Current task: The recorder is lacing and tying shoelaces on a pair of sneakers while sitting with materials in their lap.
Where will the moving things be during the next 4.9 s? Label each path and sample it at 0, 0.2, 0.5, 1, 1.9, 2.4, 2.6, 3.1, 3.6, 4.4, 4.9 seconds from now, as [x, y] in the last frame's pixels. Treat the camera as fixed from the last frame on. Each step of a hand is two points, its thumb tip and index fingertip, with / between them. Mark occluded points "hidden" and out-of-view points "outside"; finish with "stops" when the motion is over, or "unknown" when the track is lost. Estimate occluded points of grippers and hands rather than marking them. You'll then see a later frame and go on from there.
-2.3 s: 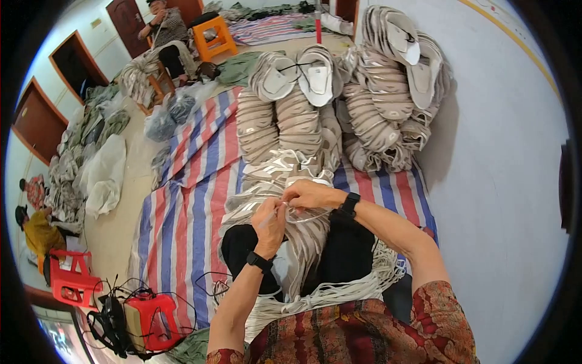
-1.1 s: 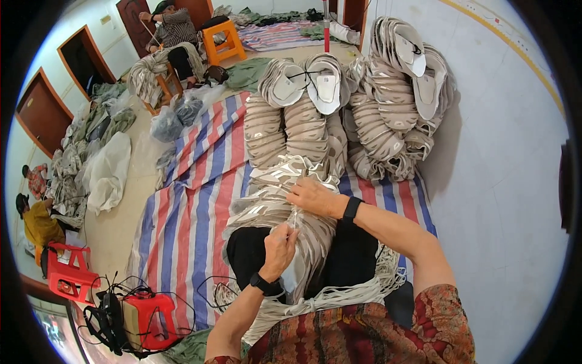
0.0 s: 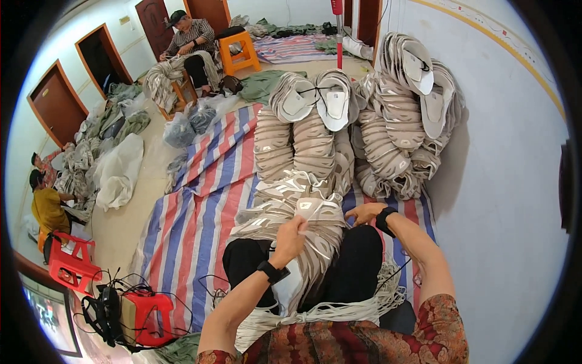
bundle of beige shoe uppers tied with white lace: [296, 227] [297, 228] [275, 239] [243, 244] [218, 221] [196, 214] [163, 210] [171, 216] [173, 206] [172, 212] [187, 202]
left hand: [308, 226]/[303, 223] [290, 218]/[288, 219] [225, 203]/[229, 206] [238, 260]/[231, 256] [229, 226]/[233, 219] [164, 218]/[156, 214] [154, 245]/[152, 247] [199, 248]/[190, 242] [208, 240]/[201, 239] [209, 243]/[199, 237] [237, 237]/[239, 226]
right hand: [354, 228]/[345, 222] [357, 227]/[342, 214] [331, 213]/[325, 198] [288, 207]/[292, 199] [285, 187]/[285, 191] [241, 176]/[240, 180] [232, 217]/[233, 222] [324, 209]/[322, 209] [392, 236]/[392, 239] [403, 248]/[401, 248] [397, 249]/[398, 240]

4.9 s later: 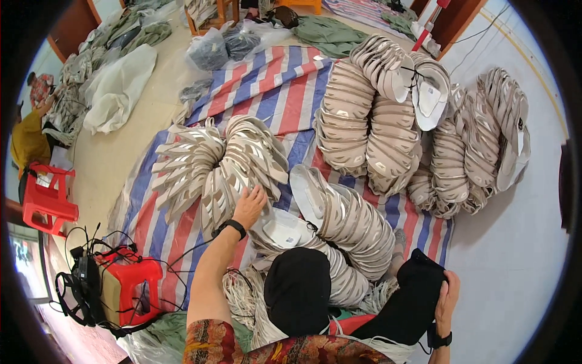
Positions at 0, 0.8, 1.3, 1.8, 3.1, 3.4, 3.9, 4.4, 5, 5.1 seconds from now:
bundle of beige shoe uppers tied with black cord: [405, 77] [405, 77] [405, 77] [405, 77] [413, 81] [424, 85] [414, 117] [401, 139] [410, 139] [404, 140]
black cord: [415, 72] [415, 72] [415, 72] [415, 72] [415, 72] [431, 84] [422, 135] [392, 183] hidden hidden
left hand: [259, 208]/[263, 195] [250, 209]/[255, 197] [269, 243]/[275, 230] [340, 148]/[340, 146] [384, 88]/[385, 86] [404, 93]/[405, 87] [350, 208]/[354, 180] [306, 173]/[317, 152] [434, 168]/[424, 160] [435, 159]/[422, 154]
right hand: [444, 284]/[445, 274] [436, 295]/[442, 282] [441, 297]/[447, 282] [427, 299]/[435, 284] [430, 302]/[439, 287] [430, 299]/[437, 285] [425, 293]/[434, 281] [428, 293]/[436, 281] [433, 295]/[438, 283] [444, 289]/[444, 279]

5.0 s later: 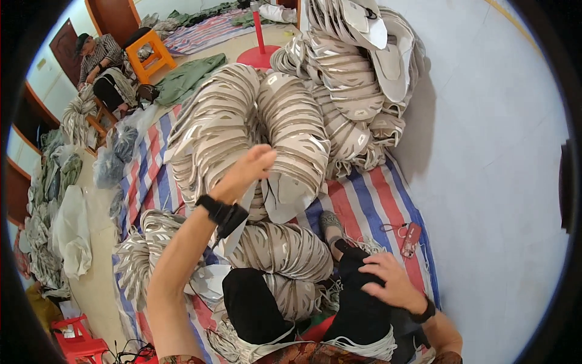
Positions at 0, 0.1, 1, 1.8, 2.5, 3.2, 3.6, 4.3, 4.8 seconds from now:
bundle of beige shoe uppers tied with black cord: [256, 141] [258, 143] [258, 146] [295, 312] [286, 344] [276, 361] [282, 341] [267, 272] [271, 265]
black cord: hidden hidden hidden hidden [291, 323] [301, 280] [279, 209] [224, 212] [240, 226]
left hand: [275, 159]/[274, 152] [277, 146]/[276, 145] unknown
right hand: [371, 280]/[370, 264] [383, 266]/[379, 254] [337, 140]/[319, 146] [339, 290]/[323, 273] [325, 356]/[295, 335] outside [299, 358]/[249, 321] [275, 289]/[268, 268] [303, 187]/[304, 172]

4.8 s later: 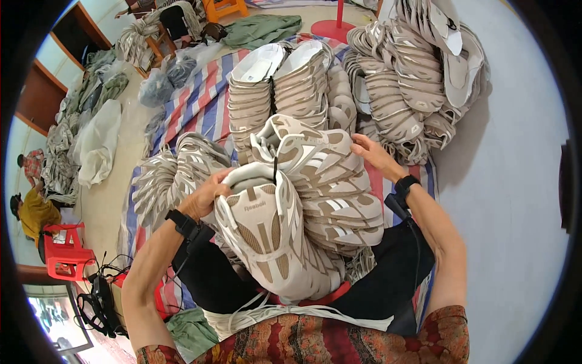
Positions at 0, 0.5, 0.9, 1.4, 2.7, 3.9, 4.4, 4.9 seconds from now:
bundle of beige shoe uppers tied with black cord: [298, 209] [296, 215] [301, 211] [288, 236] [313, 275] [363, 223] [273, 221] [271, 219]
black cord: [276, 168] [300, 203] [288, 160] [305, 212] hidden [460, 201] [325, 233] [248, 241]
left hand: [232, 192]/[245, 173] [245, 220]/[263, 194] [260, 186]/[268, 163] [245, 260]/[266, 221] [262, 312]/[273, 272] [276, 267]/[278, 231] [263, 246]/[243, 238] [289, 278]/[290, 254]
right hand: [351, 147]/[353, 137] [353, 166]/[358, 138] [335, 254]/[334, 239] [321, 209]/[300, 220] [369, 260]/[345, 262] [448, 220]/[431, 189] [408, 136]/[395, 144] [271, 260]/[272, 254]

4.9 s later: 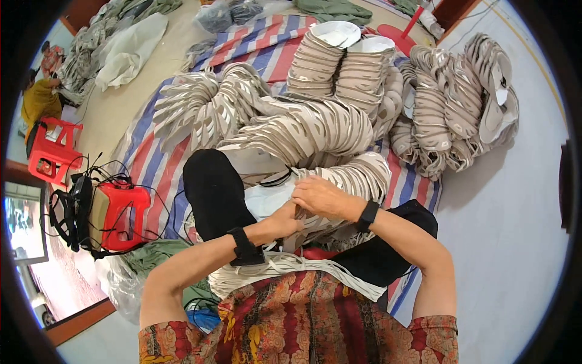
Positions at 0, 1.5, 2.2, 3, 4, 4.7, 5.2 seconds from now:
bundle of beige shoe uppers tied with black cord: [309, 164] [296, 166] [294, 164] [291, 165] [290, 164] [285, 163] [292, 164]
black cord: [280, 177] [283, 177] [289, 176] [290, 173] [279, 173] [277, 169] [288, 153]
left hand: [306, 227]/[311, 205] [286, 178]/[289, 178] [299, 172]/[294, 171] [291, 173]/[291, 172] [291, 168]/[295, 172] [294, 166]/[299, 172] [298, 172]/[303, 174]
right hand: [297, 203]/[299, 198] [297, 176]/[298, 170] [307, 186]/[302, 180] [295, 172]/[303, 178] [299, 182]/[302, 174] [290, 184]/[302, 189] [315, 117]/[315, 132]

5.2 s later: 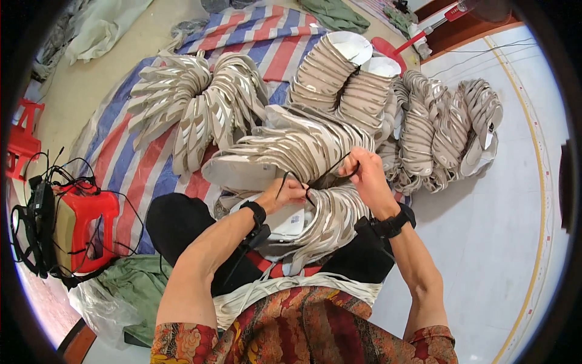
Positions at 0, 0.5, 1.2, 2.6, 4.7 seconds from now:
black cord: [316, 180] [315, 172] [310, 173] [312, 172] [303, 182]
left hand: [304, 191]/[307, 192] [305, 188]/[306, 191] [304, 186]/[305, 189] [301, 175]/[302, 176] [297, 181]/[302, 175]
right hand: [354, 150]/[352, 166] [336, 156]/[347, 139] [308, 182]/[309, 188] [316, 180]/[315, 197] [304, 182]/[300, 177]

